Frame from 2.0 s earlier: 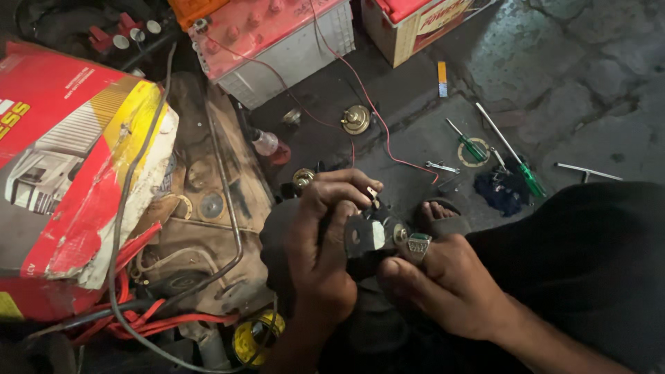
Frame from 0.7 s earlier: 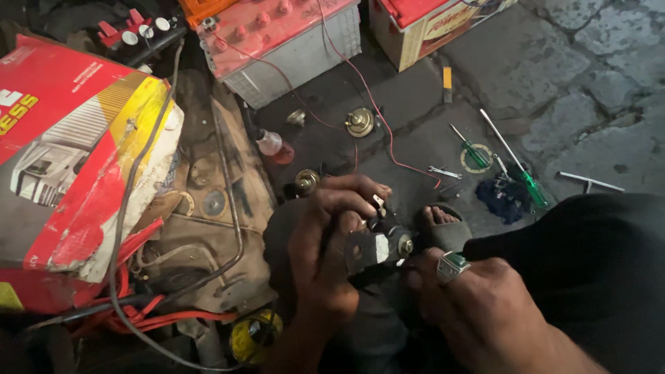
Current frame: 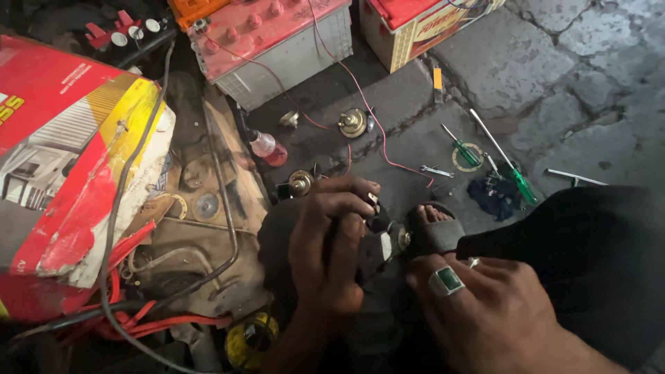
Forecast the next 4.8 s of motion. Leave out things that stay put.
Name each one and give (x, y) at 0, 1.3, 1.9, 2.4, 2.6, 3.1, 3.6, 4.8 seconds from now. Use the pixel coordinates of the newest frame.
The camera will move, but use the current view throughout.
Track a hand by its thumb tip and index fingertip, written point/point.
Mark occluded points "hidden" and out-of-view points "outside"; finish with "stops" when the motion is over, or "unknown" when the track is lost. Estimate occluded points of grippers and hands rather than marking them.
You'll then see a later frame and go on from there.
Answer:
black horn housing with metal bracket: (387, 243) (403, 260) (373, 241) (365, 236) (366, 234) (375, 236) (397, 280) (405, 288)
left hand: (352, 217)/(366, 212) (395, 251)/(398, 237) (334, 226)/(346, 218) (321, 217)/(337, 210) (321, 216)/(337, 209) (338, 207)/(351, 202) (360, 223)/(396, 228) (387, 254)/(391, 248)
right hand: (418, 288)/(421, 271) (420, 276)/(434, 304) (394, 261)/(400, 298) (394, 267)/(401, 298) (388, 258)/(395, 294) (396, 281)/(403, 268) (470, 309)/(469, 289) (435, 284)/(428, 257)

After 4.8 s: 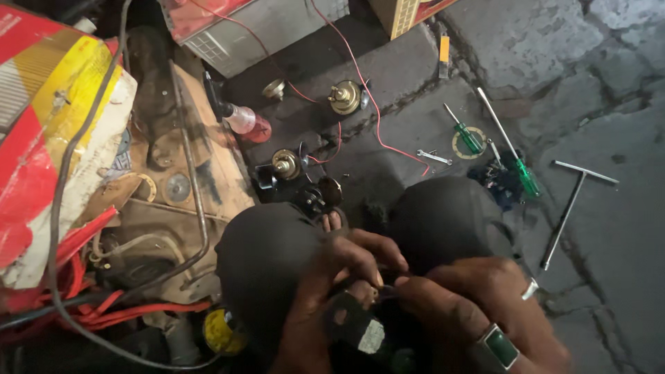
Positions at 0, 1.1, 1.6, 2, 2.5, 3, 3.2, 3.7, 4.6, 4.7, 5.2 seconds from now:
black horn housing with metal bracket: (387, 327) (391, 332) (388, 333) (396, 326) (320, 232) (359, 168) (357, 172) (383, 174) (392, 182) stops
black horn trumpet with copper-coloured diaphragm: hidden hidden hidden hidden hidden (374, 186) (371, 189) (393, 191) (406, 199) stops
short green screwdriver: (465, 135) (465, 135) (465, 135) (465, 135) (465, 135) (465, 135) (465, 135) (463, 143) (440, 100) (438, 100) (434, 97)
left hand: (368, 283)/(374, 274) (363, 292)/(371, 280) (351, 288)/(372, 278) (356, 290)/(371, 278) (307, 198)/(338, 186) (313, 155)/(351, 140) (324, 157)/(348, 146) (369, 159)/(376, 152) (372, 164)/(386, 160) stops
right hand: (422, 324)/(417, 292) (421, 291)/(434, 285) (425, 295)/(435, 289) (431, 292)/(445, 285) (475, 181)/(471, 176) (460, 195)/(467, 198) (454, 172)/(463, 167) (472, 157)/(476, 147) (471, 132)/(463, 116) (468, 131)/(461, 116) (467, 130)/(458, 114)

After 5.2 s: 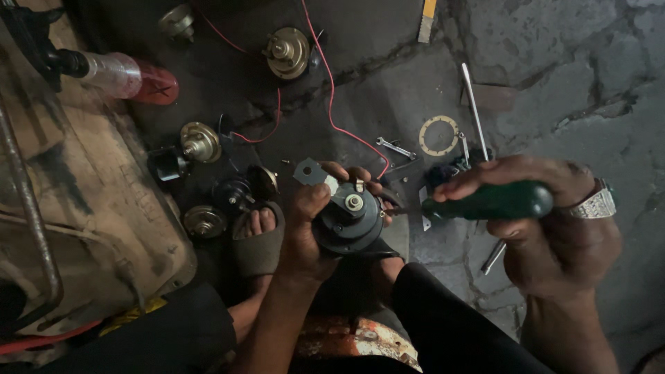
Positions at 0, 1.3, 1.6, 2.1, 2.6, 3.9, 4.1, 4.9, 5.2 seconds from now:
black horn housing with metal bracket: (349, 217) (354, 221) (357, 223) (362, 227) (367, 228) (328, 230) (325, 232) (322, 229) (322, 220)
black horn trumpet with copper-coloured diaphragm: (369, 250) (372, 255) (374, 258) (374, 261) (379, 264) (331, 259) (327, 261) (336, 257) (335, 251)
short green screwdriver: (476, 204) (461, 206) (461, 205) (449, 198) (451, 186) hidden hidden hidden hidden
red wire lead: (334, 88) (334, 88) (334, 88) (334, 88) (334, 88) (324, 94) (310, 100) (336, 82) (328, 83)
left hand: (322, 189)/(346, 174) (324, 190)/(351, 178) (330, 192)/(354, 180) (341, 194)/(359, 184) (345, 199)/(363, 185) (316, 201)/(331, 196) (313, 200)/(325, 193) (264, 212)/(276, 184) (282, 203)/(286, 199)
right hand: (503, 226)/(488, 171) (478, 235)/(489, 163) (462, 236)/(495, 155) (445, 213)/(456, 149) (464, 189)/(463, 138) (374, 185)/(365, 164) (365, 198)/(361, 190) (341, 199)/(337, 194) (341, 196)/(342, 197)

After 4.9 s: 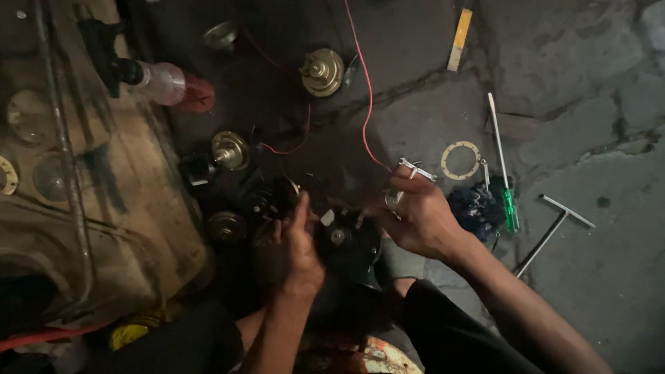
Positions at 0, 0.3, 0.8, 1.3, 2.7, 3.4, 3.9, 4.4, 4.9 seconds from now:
black horn housing with metal bracket: (346, 241) (344, 233) (347, 246) (344, 259) (271, 247) (271, 239) (287, 234) (304, 235) (307, 237)
black horn trumpet with copper-coloured diaphragm: (359, 270) (354, 265) (350, 278) (342, 290) (285, 274) (285, 265) (299, 260) (312, 261) (315, 264)
red wire lead: (371, 102) (362, 102) (367, 104) (363, 107) (292, 119) (280, 116) (292, 112) (299, 112) (300, 114)
red wire lead: (262, 52) (262, 52) (262, 52) (262, 52) (262, 52) (259, 65) (256, 99) (262, 98) (263, 99)
left hand: (292, 221)/(303, 195) (306, 213)/(308, 210) (326, 221)/(333, 217) (325, 242)/(329, 231) (250, 222)/(262, 213) (249, 213)/(259, 214) (269, 204)/(277, 202) (290, 199)/(296, 195) (298, 201)/(303, 196)
right hand: (373, 213)/(370, 209) (371, 211)/(372, 211) (371, 218)/(374, 213) (372, 234)/(364, 225) (322, 175)/(322, 169) (302, 177)/(287, 160) (357, 205)/(344, 189) (365, 213)/(338, 201) (360, 205)/(345, 210)

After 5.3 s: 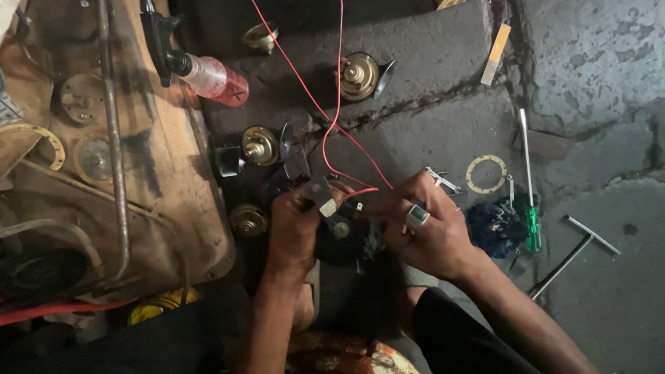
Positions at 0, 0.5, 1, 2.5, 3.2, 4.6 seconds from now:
black horn housing with metal bracket: (343, 233) (359, 219) (378, 193) (376, 179) (389, 161) (397, 182)
black horn trumpet with copper-coloured diaphragm: (347, 260) (362, 247) (362, 200) (361, 185) (378, 170) (361, 168)
red wire lead: (337, 114) (344, 108) (345, 106) (362, 105) (372, 85) (370, 84)
red wire lead: (310, 93) (310, 88) (320, 79) (320, 80) (327, 61) (334, 69)
left hand: (331, 198)/(340, 197) (350, 191)/(356, 187) (348, 171)/(365, 168) (362, 185)/(359, 142) (395, 182)/(382, 135) (352, 181)/(356, 141)
right hand: (395, 207)/(374, 208) (385, 211)/(397, 187) (379, 202)/(379, 168) (389, 177)/(393, 174) (395, 181)/(394, 184) (401, 186)/(411, 183)

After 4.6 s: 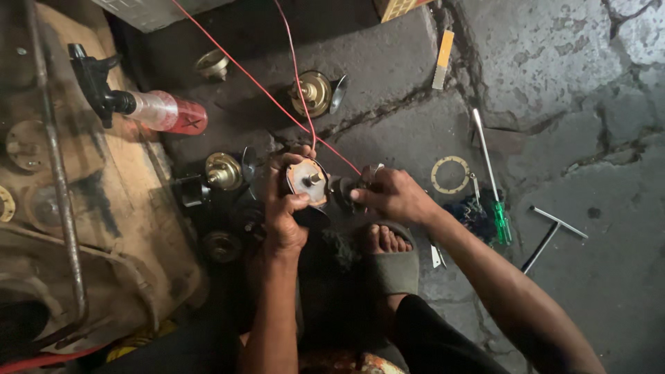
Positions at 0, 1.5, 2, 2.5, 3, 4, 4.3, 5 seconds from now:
black horn housing with metal bracket: (351, 193) (354, 197) (362, 197) (364, 199) (261, 176) (284, 187) (308, 196) (333, 213)
black horn trumpet with copper-coloured diaphragm: (308, 185) (319, 195) (321, 195) (325, 196) (330, 197) (330, 197) hidden hidden
red wire lead: (303, 104) (333, 105) (340, 109) (346, 115) (352, 123) stops
red wire lead: (266, 93) (280, 86) (280, 88) (269, 97) (257, 82) stops
dark wiping rag: (339, 251) (339, 251) (339, 251) (339, 251) (339, 251) (339, 251) (337, 251) (375, 245)
left hand: (299, 200)/(299, 159) (325, 196)/(322, 171) (322, 196)/(315, 176) (345, 203)/(354, 182) (255, 175)/(245, 148) (227, 168)/(274, 148) (244, 167)/(298, 137) (299, 191)/(342, 179)
right hand: (354, 196)/(366, 192) (362, 201)/(366, 192) (358, 198)/(359, 192) (380, 187)/(370, 182) (492, 141)/(477, 128) (420, 236)/(420, 221) (335, 256)/(331, 244) (346, 230)/(345, 215)

